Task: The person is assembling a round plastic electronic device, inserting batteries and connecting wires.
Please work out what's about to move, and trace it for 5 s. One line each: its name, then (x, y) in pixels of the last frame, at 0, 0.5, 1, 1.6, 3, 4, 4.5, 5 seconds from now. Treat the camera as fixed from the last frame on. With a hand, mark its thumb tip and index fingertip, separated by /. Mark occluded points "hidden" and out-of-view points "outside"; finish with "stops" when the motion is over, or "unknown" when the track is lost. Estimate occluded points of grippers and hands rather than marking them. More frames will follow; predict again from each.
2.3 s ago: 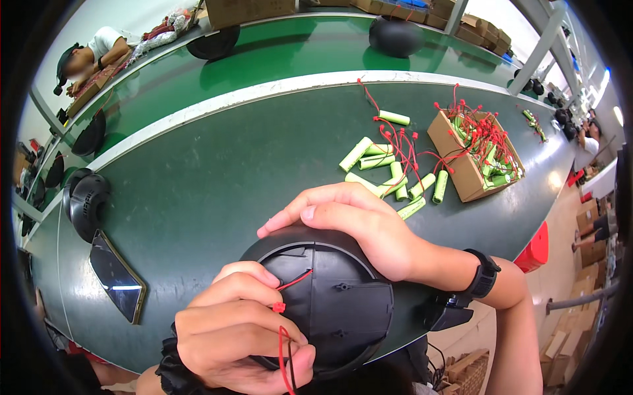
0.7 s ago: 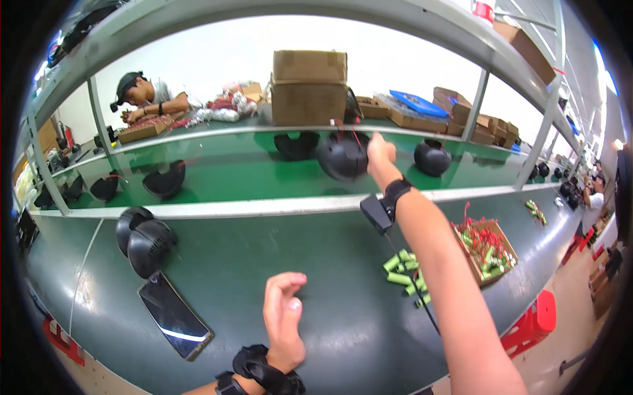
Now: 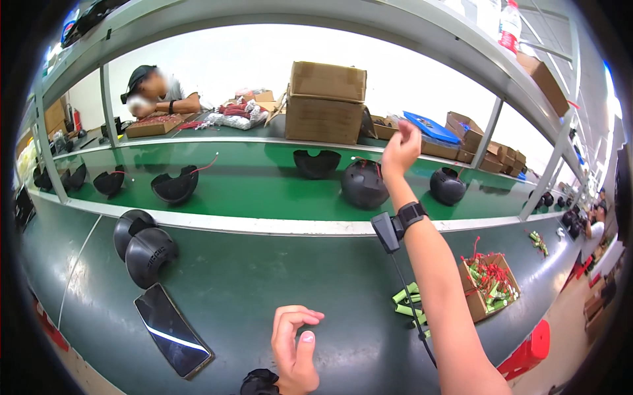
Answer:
black plastic half shell: (316, 163) (318, 163) (237, 233) (213, 228) stops
black plastic half shell with wire: (175, 186) (175, 186) (175, 186) (178, 191) (331, 339) (354, 364) stops
green battery with red lead: hidden hidden hidden hidden hidden (431, 328) (435, 325) (517, 232)
left hand: (309, 331)/(314, 325) (313, 321)/(321, 323) (317, 313)/(322, 331) (336, 323)/(337, 321) (334, 377)/(315, 349) (361, 376)/(352, 380) (338, 362)/(343, 373) (327, 359)/(337, 371)
right hand: (396, 135)/(395, 126) (310, 175)/(320, 157) (257, 254)/(248, 237) (187, 188)/(186, 179) (365, 372)/(373, 364) (440, 325)/(438, 319) (444, 327)/(444, 320) (521, 241)/(506, 223)

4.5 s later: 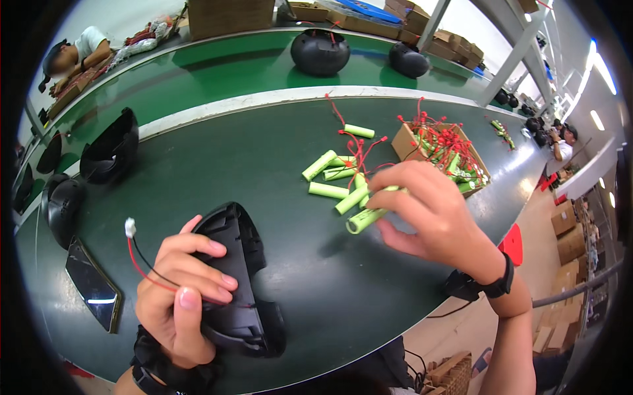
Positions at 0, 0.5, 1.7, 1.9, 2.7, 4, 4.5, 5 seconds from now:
black plastic half shell with wire: (237, 281) (237, 286) (254, 302) (253, 301) (267, 316) (265, 295) (261, 316) (271, 312)
green battery with red lead: (371, 214) (481, 56) (286, 267) (280, 269) (296, 274) hidden (290, 273) (304, 269)
left hand: (193, 283)/(224, 299) (180, 277)/(218, 296) (242, 332)/(257, 348) (246, 331)/(260, 348) (253, 321)/(258, 335) (271, 332)/(277, 339) (263, 329)/(284, 320) (257, 325)/(271, 303)
right hand: (388, 218)/(383, 207) (490, 71)/(456, 41) (307, 273)/(311, 261) (301, 274)/(299, 265) (310, 286)/(264, 235) (321, 339)/(298, 327) (310, 282)/(263, 246) (307, 279)/(279, 247)

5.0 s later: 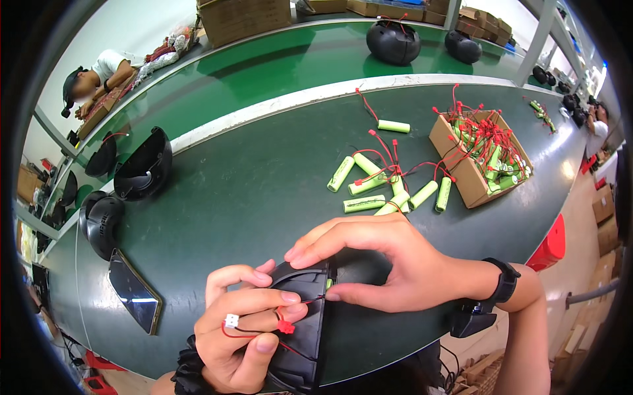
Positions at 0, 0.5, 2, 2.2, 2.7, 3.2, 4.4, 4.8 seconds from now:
black plastic half shell: (144, 167) (144, 167) (282, 267) (294, 277) (310, 293) (303, 295) (132, 103) (219, 69)
black plastic half shell with wire: (297, 324) (185, 317) (209, 295) (228, 298) (250, 305) (251, 306) (104, 128) (197, 81)
green battery with red lead: (328, 284) (229, 251) hidden hidden hidden hidden hidden hidden
left hand: (274, 342)/(295, 317) (194, 299)/(217, 284) (219, 266)/(235, 259) (227, 281)/(242, 271) (232, 300)/(252, 291) (233, 306)/(251, 300) (188, 234)/(214, 232) (200, 233)/(222, 235)
right hand: (333, 293)/(302, 265) (248, 187)/(234, 156) (322, 312)/(323, 186) (338, 331)/(299, 188) (337, 365)/(284, 215) (363, 359)/(289, 214) (183, 149)/(233, 47) (218, 96)/(265, 47)

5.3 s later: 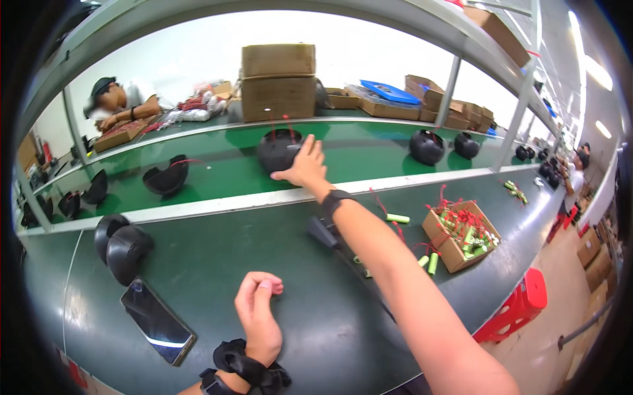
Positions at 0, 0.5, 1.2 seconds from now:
black plastic half shell with wire: (165, 177) (165, 177) (194, 175)
left hand: (265, 279)/(279, 283) (293, 284)/(299, 288) (315, 288)/(312, 287)
right hand: (276, 179)/(317, 136) (191, 159)/(186, 143) (204, 172)/(207, 167)

